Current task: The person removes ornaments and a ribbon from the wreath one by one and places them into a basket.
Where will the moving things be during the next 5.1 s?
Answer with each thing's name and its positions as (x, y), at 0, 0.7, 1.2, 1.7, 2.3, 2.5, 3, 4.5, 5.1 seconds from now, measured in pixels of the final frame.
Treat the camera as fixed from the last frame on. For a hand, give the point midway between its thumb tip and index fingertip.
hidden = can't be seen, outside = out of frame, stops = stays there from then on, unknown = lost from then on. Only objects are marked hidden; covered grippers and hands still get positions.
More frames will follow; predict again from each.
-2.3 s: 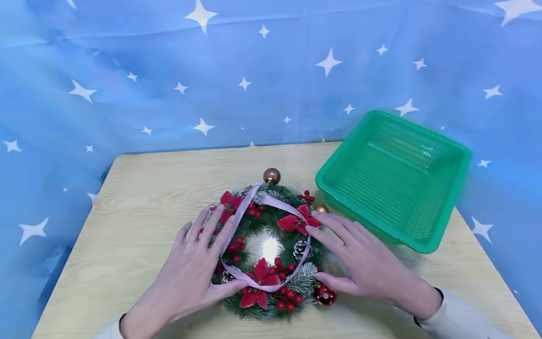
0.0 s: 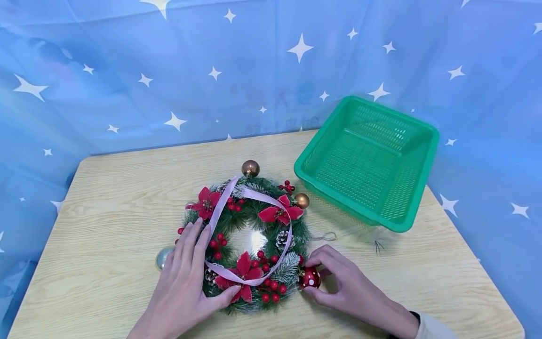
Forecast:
red polka-dot ball ornament: (311, 279) (314, 270) (323, 246) (345, 205) (362, 188) (364, 187) (362, 190) (340, 194) (340, 194)
right hand: (312, 281) (317, 274) (329, 249) (353, 211) (368, 189) (370, 190) (365, 192) (359, 188) (332, 220)

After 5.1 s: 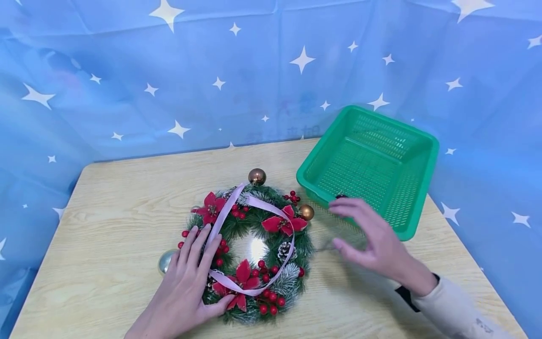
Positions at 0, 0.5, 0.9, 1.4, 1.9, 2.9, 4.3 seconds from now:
small orange-gold ball ornament: (307, 213) (307, 213) hidden hidden hidden (310, 237) (319, 213)
shiny bronze ball ornament: (257, 177) (257, 177) (260, 178) (263, 179) (267, 183) (275, 183) (275, 183)
small pale gold ball ornament: (198, 210) (198, 210) (197, 207) hidden hidden (210, 194) (210, 194)
left hand: (234, 266) (234, 263) (232, 264) (216, 263) (223, 261) (225, 256) unknown
right hand: (337, 226) (302, 245) (295, 247) (291, 255) (284, 261) (311, 237) (323, 215)

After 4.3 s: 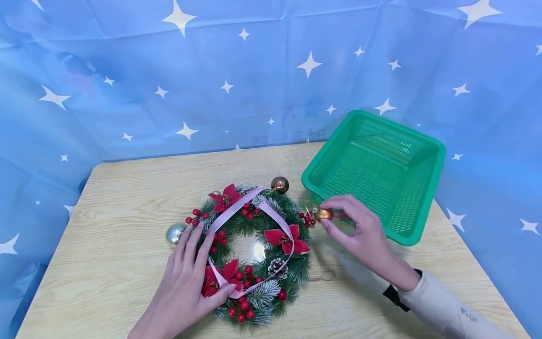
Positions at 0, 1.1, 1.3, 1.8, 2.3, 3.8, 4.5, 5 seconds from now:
small orange-gold ball ornament: (324, 215) (362, 186) (363, 187) (364, 194) (363, 202) stops
right hand: (328, 217) (365, 186) (365, 186) (366, 194) (364, 202) (355, 192) (298, 239) (293, 243)

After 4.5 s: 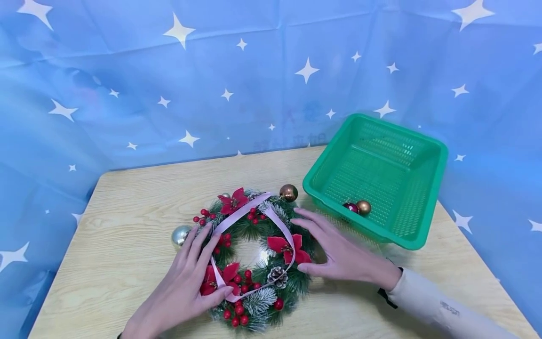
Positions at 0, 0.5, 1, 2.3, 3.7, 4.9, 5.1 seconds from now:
shiny bronze ball ornament: (289, 193) (290, 195) (298, 201) hidden (321, 224) (322, 235) (321, 236)
small pale gold ball ornament: (225, 197) (227, 196) (234, 193) (250, 187) (270, 190) (274, 190) (274, 190)
left hand: (232, 258) (227, 258) (230, 269) (232, 263) (235, 265) (235, 258) (235, 258)
right hand: (301, 243) (295, 247) (292, 254) (290, 244) (286, 260) (322, 235) (322, 235)

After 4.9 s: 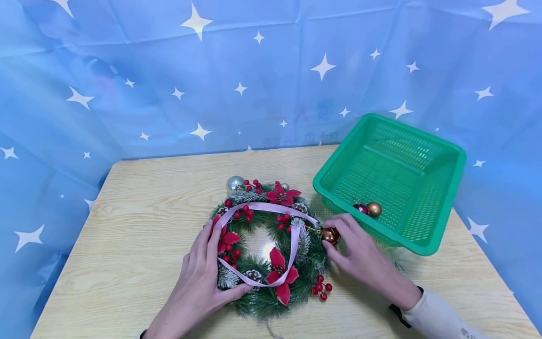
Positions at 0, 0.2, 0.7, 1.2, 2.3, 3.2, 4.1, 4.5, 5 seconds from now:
shiny bronze ball ornament: (330, 235) (330, 236) (327, 225) (334, 212) (383, 193) (383, 211) (379, 213) stops
right hand: (331, 236) (330, 235) (327, 225) (338, 210) (388, 193) (383, 210) (381, 209) (388, 204) (329, 235)

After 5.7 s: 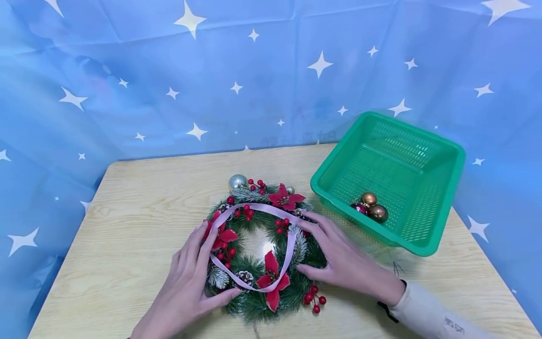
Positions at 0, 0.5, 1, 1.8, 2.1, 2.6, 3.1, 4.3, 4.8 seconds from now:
small pale gold ball ornament: (290, 191) (295, 195) (297, 198) (303, 203) (303, 204) (305, 211) (307, 219) (310, 218) (312, 220)
right hand: (301, 244) (301, 248) (301, 252) (297, 254) (297, 255) (292, 263) (291, 269) (317, 217) (318, 224)

